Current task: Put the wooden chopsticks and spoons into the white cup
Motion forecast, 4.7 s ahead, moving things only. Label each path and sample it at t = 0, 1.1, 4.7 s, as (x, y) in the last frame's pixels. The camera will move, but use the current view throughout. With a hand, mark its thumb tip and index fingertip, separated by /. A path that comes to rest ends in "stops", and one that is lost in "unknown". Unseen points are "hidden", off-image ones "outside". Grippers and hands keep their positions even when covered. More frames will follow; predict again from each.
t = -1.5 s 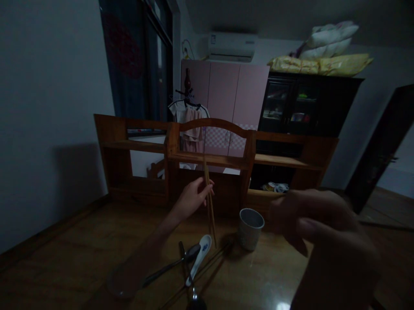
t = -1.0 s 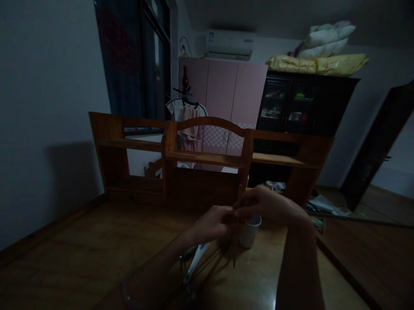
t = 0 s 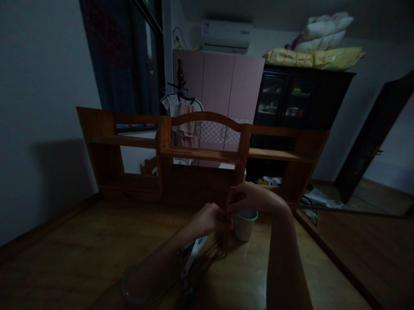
pair of wooden chopsticks: (228, 220) (228, 220) (245, 202)
right hand: (230, 210)/(229, 210) (230, 213)/(229, 212) (266, 164)/(261, 170)

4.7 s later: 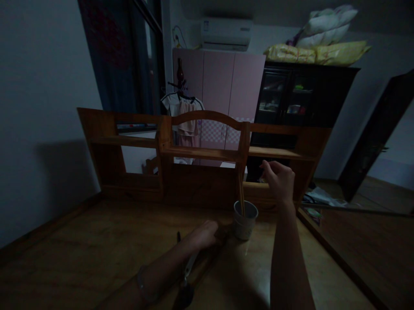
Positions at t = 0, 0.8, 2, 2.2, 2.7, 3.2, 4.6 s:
pair of wooden chopsticks: hidden hidden (212, 231) (218, 212) (220, 211) (224, 212) (225, 213)
right hand: (266, 162)/(261, 168) (273, 156)/(267, 163) (227, 196)/(225, 196) (221, 188)/(221, 185) (219, 186)/(219, 186) (226, 189)/(224, 188) (226, 199)/(225, 199)

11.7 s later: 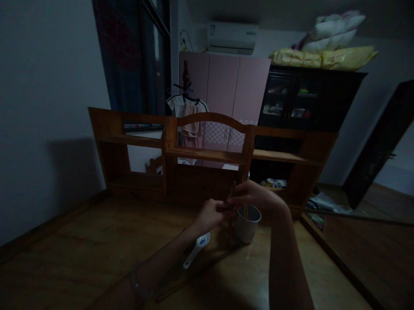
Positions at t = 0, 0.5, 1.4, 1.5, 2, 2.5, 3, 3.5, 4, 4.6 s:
pair of wooden chopsticks: (232, 213) (232, 213) (232, 214) (232, 214) (230, 207) (231, 201) (260, 165) (261, 171) (260, 186) (254, 198)
left hand: (235, 214)/(236, 211) (235, 215)/(237, 211) (236, 215)/(237, 212) (236, 215)/(237, 212) (236, 211)/(236, 210) (235, 210)/(235, 213) (232, 208)/(234, 207) (234, 214)/(237, 215) (238, 224)/(245, 215) (239, 233)/(252, 221)
right hand: (230, 202)/(231, 205) (229, 202)/(230, 205) (230, 203)/(230, 204) (230, 203)/(229, 205) (230, 188)/(234, 193) (232, 187)/(233, 190) (275, 152)/(270, 157) (266, 159)/(264, 166) (261, 171)/(263, 178) (251, 189)/(253, 195)

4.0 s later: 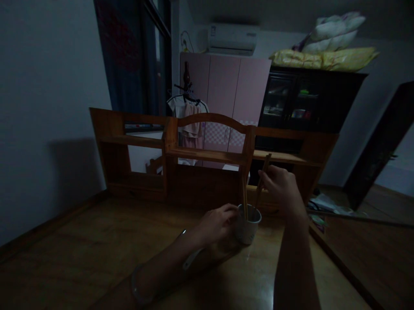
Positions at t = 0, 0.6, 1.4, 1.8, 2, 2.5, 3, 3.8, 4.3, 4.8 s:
pair of wooden chopsticks: (260, 187) (254, 198) (253, 200) stops
pair of wooden chopsticks: (197, 274) (197, 274) (197, 274) (197, 274) (197, 274) (197, 274) (197, 274) (198, 273) (209, 259) (226, 236)
white ceramic spoon: (191, 258) (191, 258) (191, 258) (191, 258) (191, 258) (198, 253) (196, 250) (199, 248) stops
left hand: (238, 225)/(245, 216) (239, 234)/(252, 222) (240, 235)/(251, 221) (229, 213)/(233, 208) (213, 231)/(210, 224) (204, 250)/(201, 235) (195, 261)/(198, 242) (222, 265)/(222, 251) (217, 263)/(221, 254) (240, 229)/(241, 225)
right hand: (261, 172)/(263, 179) (252, 189)/(254, 196) (250, 196)/(258, 204) (257, 182)/(266, 194) (253, 180)/(261, 191) (252, 181)/(260, 193) (252, 182)/(260, 193) (251, 183)/(259, 195) (251, 183)/(259, 195) (234, 193)/(233, 198)

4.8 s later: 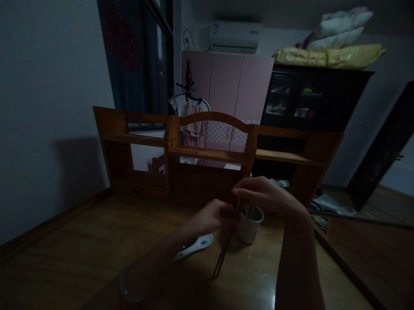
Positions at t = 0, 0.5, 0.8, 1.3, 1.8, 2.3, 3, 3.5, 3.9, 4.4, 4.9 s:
pair of wooden chopsticks: (228, 234) (236, 216) (237, 222) (237, 223) (235, 225) (236, 226) (236, 226) (238, 220) (238, 221) (240, 205) (240, 208)
left hand: (242, 228)/(242, 224) (244, 215)/(244, 210) (244, 219)/(245, 216) (240, 213)/(240, 210) (240, 211)/(242, 205) (241, 214)/(241, 212) (244, 219)/(243, 215) (246, 224)/(241, 223) (246, 222)/(243, 222) (243, 215)/(242, 217) (243, 213)/(244, 213)
right hand: (236, 192)/(235, 197) (238, 203)/(235, 204) (237, 205)/(239, 207) (242, 199)/(241, 199) (241, 197)/(243, 201) (239, 198)/(241, 201) (239, 200)/(238, 203) (241, 196)/(245, 200) (238, 199)/(242, 203) (244, 184)/(244, 188) (238, 199)/(238, 202)

